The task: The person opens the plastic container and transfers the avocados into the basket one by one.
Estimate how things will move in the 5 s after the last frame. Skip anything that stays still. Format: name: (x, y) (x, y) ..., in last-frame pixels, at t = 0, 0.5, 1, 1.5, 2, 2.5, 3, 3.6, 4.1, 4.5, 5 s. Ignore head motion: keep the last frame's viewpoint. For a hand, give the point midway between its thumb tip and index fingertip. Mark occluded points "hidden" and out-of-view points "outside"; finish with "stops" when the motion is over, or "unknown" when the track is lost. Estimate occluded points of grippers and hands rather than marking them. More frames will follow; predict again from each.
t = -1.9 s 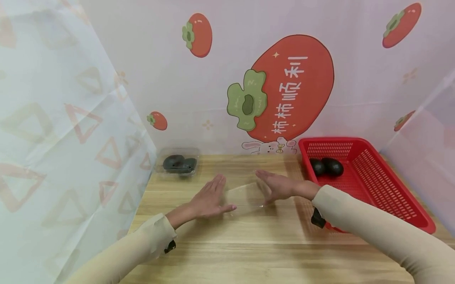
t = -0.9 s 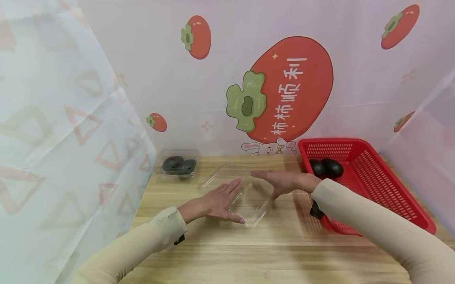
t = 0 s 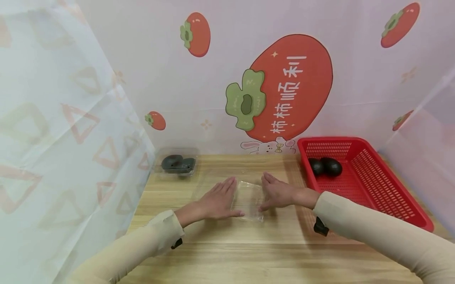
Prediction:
empty clear plastic clamshell container: (233, 196) (230, 202) (216, 205) (200, 206) (183, 206) (175, 207) stops
left hand: (240, 198) (230, 202) (211, 205) (194, 205) (174, 205) (166, 205) (165, 185) (151, 156) (151, 157) (154, 159) (158, 163)
right hand: (261, 194) (252, 194) (236, 197) (219, 197) (200, 195) (191, 192) (192, 173) (198, 160) (196, 160) stops

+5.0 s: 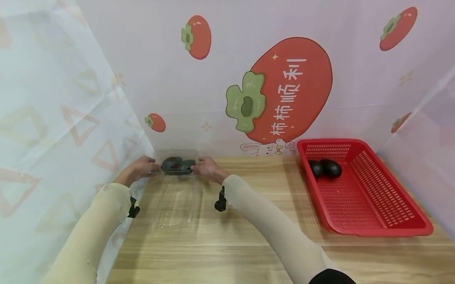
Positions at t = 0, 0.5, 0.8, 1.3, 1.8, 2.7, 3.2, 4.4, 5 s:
clear plastic clamshell container with avocados: (178, 165) (187, 162) (197, 159) (213, 156) (228, 162) (250, 179) (254, 187) stops
dark avocado: (171, 164) (180, 162) (191, 160) (206, 157) (220, 162) (241, 180) (244, 187) stops
dark avocado: (187, 166) (196, 164) (206, 161) (223, 159) (238, 164) (260, 184) (263, 191) stops
left hand: (158, 164) (167, 163) (177, 161) (192, 157) (204, 162) (228, 182) (232, 189) (245, 188) (260, 200)
right hand: (194, 163) (204, 161) (215, 163) (233, 155) (248, 160) (273, 181) (277, 188) (282, 194) (279, 204)

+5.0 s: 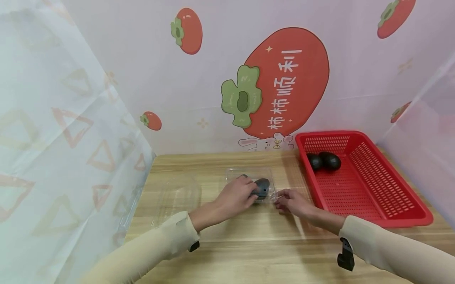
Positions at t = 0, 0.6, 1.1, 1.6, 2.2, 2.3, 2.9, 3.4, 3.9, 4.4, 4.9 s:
left hand: (258, 196) (273, 199) (274, 199) (274, 200) (275, 199) (275, 199) (276, 198) (276, 199) (259, 185) (232, 184) (226, 193)
right hand: (278, 200) (277, 202) (277, 203) (277, 203) (273, 204) (274, 204) (277, 205) (272, 205) (281, 197) (268, 185) (246, 193)

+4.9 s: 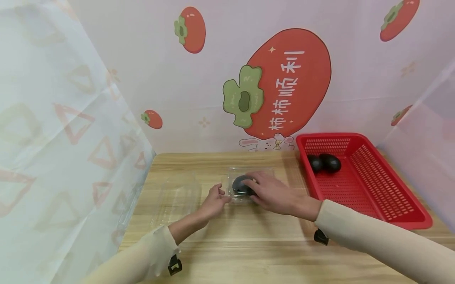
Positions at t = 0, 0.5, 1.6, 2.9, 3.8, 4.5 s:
left hand: (226, 192) (228, 200) (230, 203) (228, 204) (226, 199) (234, 189)
right hand: (246, 193) (235, 197) (231, 202) (230, 198) (253, 179) (261, 162)

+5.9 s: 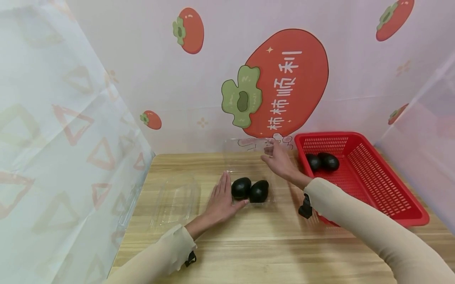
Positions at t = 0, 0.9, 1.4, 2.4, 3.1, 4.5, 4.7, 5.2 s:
right hand: (264, 148) (264, 155) (263, 161) (267, 162) (263, 166) (256, 190) (256, 195) (256, 201)

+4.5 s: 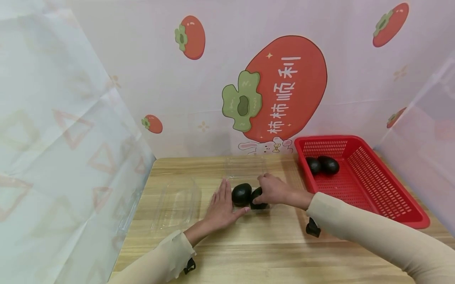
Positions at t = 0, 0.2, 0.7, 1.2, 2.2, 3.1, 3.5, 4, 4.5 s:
dark avocado: (259, 198) (258, 198) (257, 198) (257, 197) (257, 195) (259, 189) (263, 187) (271, 180) (286, 169)
right hand: (256, 193) (257, 198) (257, 204) (254, 204) (252, 199) (255, 193) (258, 191) (266, 182) (280, 170)

